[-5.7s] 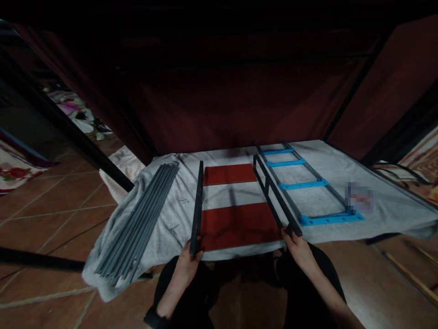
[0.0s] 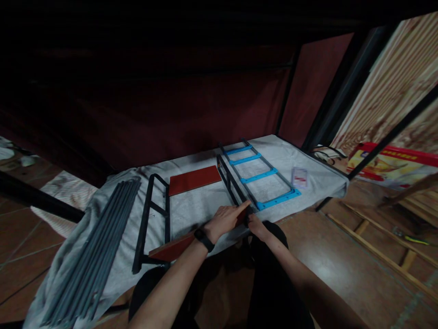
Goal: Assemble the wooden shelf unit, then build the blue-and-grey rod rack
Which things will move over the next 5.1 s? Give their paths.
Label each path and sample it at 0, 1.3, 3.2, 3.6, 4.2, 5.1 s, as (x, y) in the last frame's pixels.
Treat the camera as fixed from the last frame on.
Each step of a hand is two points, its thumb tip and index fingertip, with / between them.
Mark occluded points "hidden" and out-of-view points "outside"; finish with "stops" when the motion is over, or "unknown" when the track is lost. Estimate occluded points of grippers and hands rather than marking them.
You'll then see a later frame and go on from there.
left hand: (235, 217)/(248, 202) (233, 218)/(248, 203) (239, 223)/(251, 212) (237, 219)/(247, 204) (236, 217)/(238, 199) (242, 217)/(250, 206)

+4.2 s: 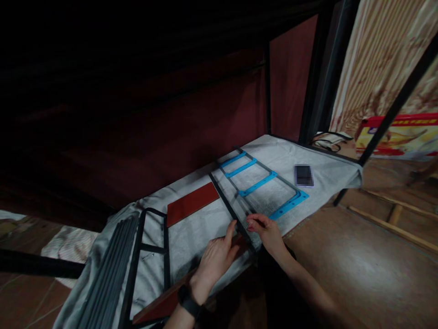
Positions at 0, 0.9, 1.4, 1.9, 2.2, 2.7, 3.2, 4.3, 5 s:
black metal side frame: (148, 262) (148, 262) (148, 262) (148, 262) (148, 262) (148, 262) (148, 262) (148, 262) (148, 275)
black metal side frame: (232, 211) (232, 211) (232, 211) (232, 211) (231, 208) (231, 211) (230, 210) (226, 207) (223, 214)
wide red-brown wooden board: (190, 287) (194, 280) (192, 281) (192, 280) (194, 278) (193, 282) (192, 284) (194, 286) (180, 308)
left hand: (234, 247)/(234, 223) (240, 247)/(248, 230) (240, 249)/(251, 233) (241, 249)/(249, 232) (242, 249)/(249, 234) (240, 250)/(246, 243) (238, 250)/(242, 247) (225, 270)/(226, 242) outside/(145, 315)
right hand: (248, 220)/(247, 219) (248, 222)/(246, 224) (249, 222)/(253, 231) (246, 224)/(250, 232) (244, 223)/(249, 234) (246, 226)/(250, 237) (246, 226)/(250, 236) (244, 229)/(248, 230) (146, 328)/(125, 318)

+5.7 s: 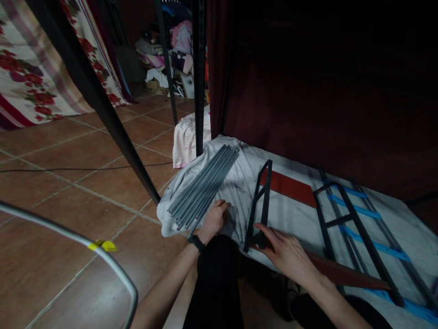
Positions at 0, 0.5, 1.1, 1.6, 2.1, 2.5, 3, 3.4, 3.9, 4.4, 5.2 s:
wide red-brown wooden board: (320, 268) (311, 263) (319, 268) (322, 269) (324, 268) (324, 268) (323, 270) (321, 268) (326, 270) (328, 270) (329, 270)
small metal screw: (227, 210) (225, 207) (247, 233) (255, 234) (259, 234) (260, 236) hidden hidden hidden hidden hidden
left hand: (222, 213)/(231, 208) (225, 212)/(229, 216) (243, 233)/(243, 237) (252, 232)/(254, 238) (257, 233)/(257, 239) (264, 237)/(256, 236) (265, 242)/(259, 237) (267, 239)/(259, 235) (268, 239)/(258, 234) (265, 234)/(257, 231) (258, 237)/(263, 233)
right hand: (263, 247)/(255, 225) (258, 247)/(257, 220) (257, 246)/(263, 214) (257, 247)/(262, 215) (270, 244)/(262, 212) (270, 243)/(262, 216) (272, 242)/(266, 238) stops

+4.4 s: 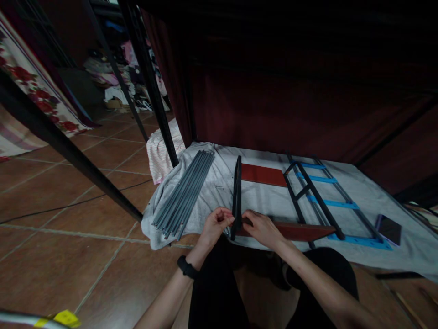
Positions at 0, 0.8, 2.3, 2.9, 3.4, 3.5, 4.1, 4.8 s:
left hand: (236, 218)/(232, 218) (234, 223)/(238, 219) (233, 222)/(237, 221) (227, 223)/(229, 219) (224, 240)/(231, 233) (226, 241)/(231, 232) (227, 234)/(230, 232) (227, 233)/(232, 232)
right hand: (246, 223)/(241, 223) (245, 224)/(241, 223) (245, 224)/(240, 222) (244, 224)/(236, 209) (246, 224)/(232, 214) stops

